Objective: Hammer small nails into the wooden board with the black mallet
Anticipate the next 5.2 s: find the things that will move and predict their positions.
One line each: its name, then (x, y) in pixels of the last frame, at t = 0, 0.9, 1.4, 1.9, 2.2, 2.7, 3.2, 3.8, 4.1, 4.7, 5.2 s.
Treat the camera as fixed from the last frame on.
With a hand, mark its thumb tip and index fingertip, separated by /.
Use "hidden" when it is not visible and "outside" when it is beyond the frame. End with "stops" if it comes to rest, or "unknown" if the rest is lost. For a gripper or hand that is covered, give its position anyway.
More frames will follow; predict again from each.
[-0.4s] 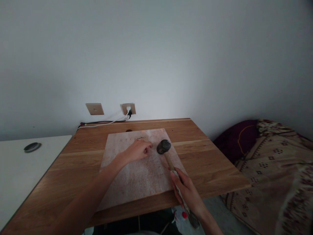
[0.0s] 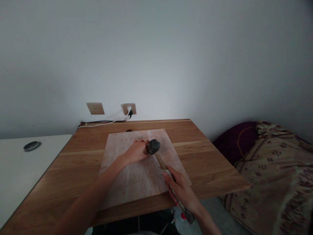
black mallet with wooden handle: (166, 172) (171, 168) (173, 172) (179, 174) (182, 175) (182, 176) (178, 176) (173, 171) (172, 170) (182, 172) (188, 173)
small nail: hidden hidden hidden (141, 138) (153, 141) (156, 148) (157, 149) hidden hidden hidden hidden
left hand: (146, 154)/(150, 149) (145, 153)/(151, 146) (135, 136)/(137, 132) (138, 139)/(140, 140) (150, 145)/(154, 144) (154, 150)/(157, 152) (154, 151)/(158, 150) (152, 151)/(157, 146) (153, 151)/(157, 145) (142, 137)/(145, 134) (153, 140)/(156, 140)
right hand: (163, 172)/(162, 177) (168, 169)/(164, 167) (172, 173)/(167, 172) (177, 175)/(173, 175) (181, 176)/(176, 178) (181, 177)/(178, 183) (176, 176)/(174, 180) (170, 169)/(166, 168) (169, 169)/(166, 166) (179, 172)/(175, 176) (185, 172)/(184, 182)

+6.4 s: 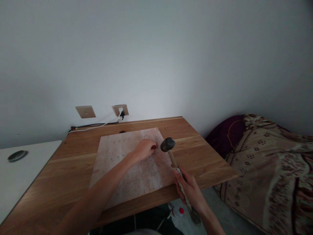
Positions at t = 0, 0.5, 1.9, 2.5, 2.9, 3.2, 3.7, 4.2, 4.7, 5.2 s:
left hand: (153, 150)/(157, 150) (153, 150)/(157, 145) (152, 150)/(158, 144) (153, 150)/(157, 145) (153, 151)/(158, 144) (154, 151)/(158, 143) (155, 151)/(160, 145) (151, 149)/(156, 149) stops
right hand: (174, 169)/(174, 179) (169, 168)/(169, 176) (172, 165)/(173, 174) (168, 167)/(168, 173) (170, 167)/(171, 174) (171, 167)/(172, 176) (174, 166)/(174, 175) (173, 167)/(174, 176) stops

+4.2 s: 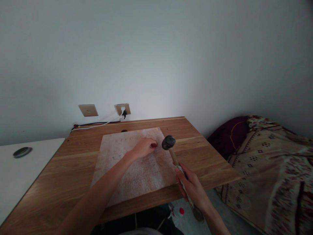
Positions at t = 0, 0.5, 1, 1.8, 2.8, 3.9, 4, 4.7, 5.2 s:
right hand: (175, 167)/(176, 176) (175, 168)/(177, 177) (175, 168)/(176, 178) (174, 168)/(175, 178) (173, 168)/(174, 179) (171, 164)/(171, 171) (172, 165)/(172, 173) (170, 166)/(168, 170) (170, 165)/(169, 170)

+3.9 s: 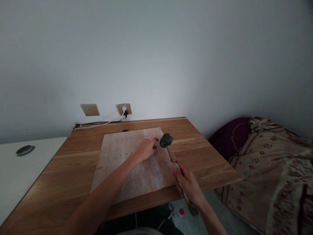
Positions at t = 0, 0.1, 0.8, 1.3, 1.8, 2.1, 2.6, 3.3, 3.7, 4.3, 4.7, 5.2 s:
black mallet with wooden handle: (176, 165) (177, 166) (174, 167) (175, 165) (174, 167) (174, 168) (178, 167) (177, 168) (173, 158) (169, 151) (167, 151) (166, 152)
left hand: (155, 149)/(159, 143) (155, 149)/(159, 144) (156, 150)/(159, 146) (156, 149)/(159, 145) (156, 149)/(158, 145) (155, 148)/(159, 144) (155, 150)/(159, 144) (155, 151)/(160, 145) (147, 142)/(149, 138) (109, 163)/(112, 155) (99, 172)/(100, 165) (97, 177)/(99, 170)
right hand: (172, 165)/(171, 171) (173, 165)/(173, 174) (171, 166)/(169, 171) (171, 165)/(170, 170) (170, 167)/(167, 164) (170, 168)/(167, 166) (174, 166)/(175, 175) (173, 167)/(174, 174) (169, 158)/(172, 155) (167, 150)/(167, 150) (166, 150)/(165, 149) (166, 149)/(163, 151)

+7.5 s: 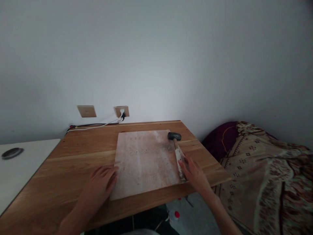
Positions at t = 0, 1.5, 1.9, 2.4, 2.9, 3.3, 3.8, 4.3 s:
black mallet with wooden handle: (178, 153) (165, 157) stops
pale wooden board: (147, 161) (134, 164) stops
bunch of small nails: hidden hidden hidden hidden hidden hidden (121, 150) (126, 155)
left hand: (114, 176)/(118, 172) (89, 184)/(97, 181) (116, 159)/(122, 156) (120, 156)/(121, 160) (126, 156)/(128, 159) (124, 156)/(126, 159) (123, 145)/(123, 147) (130, 145)/(131, 149)

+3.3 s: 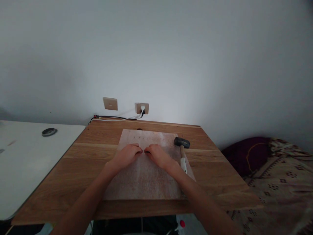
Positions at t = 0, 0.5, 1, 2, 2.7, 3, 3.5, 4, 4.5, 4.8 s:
black mallet with wooden handle: (183, 162) (183, 162) (183, 162) (183, 162) (139, 159) (151, 161) (183, 163) (129, 161) (106, 148) (104, 153)
pale wooden board: (149, 163) (149, 163) (149, 163) (138, 160) (113, 159) (126, 162) (156, 166) stops
bunch of small nails: hidden (139, 147) (144, 152) (153, 157) stops
left hand: (140, 153)/(142, 156) (142, 141)/(141, 143) (147, 143)/(148, 147) (115, 176)/(118, 172) (76, 174)/(82, 170) (91, 177)/(95, 171) (150, 189)/(151, 177) (137, 170)/(138, 164) (111, 156)/(111, 159) (113, 161)/(106, 168)
right hand: (147, 151)/(144, 154) (152, 147)/(149, 146) (147, 149)/(144, 144) (170, 170)/(169, 161) (148, 167)/(144, 162) (160, 165)/(157, 164) (182, 160)/(183, 166) (160, 151)/(157, 151) (150, 152)/(148, 156) (146, 148)/(141, 147)

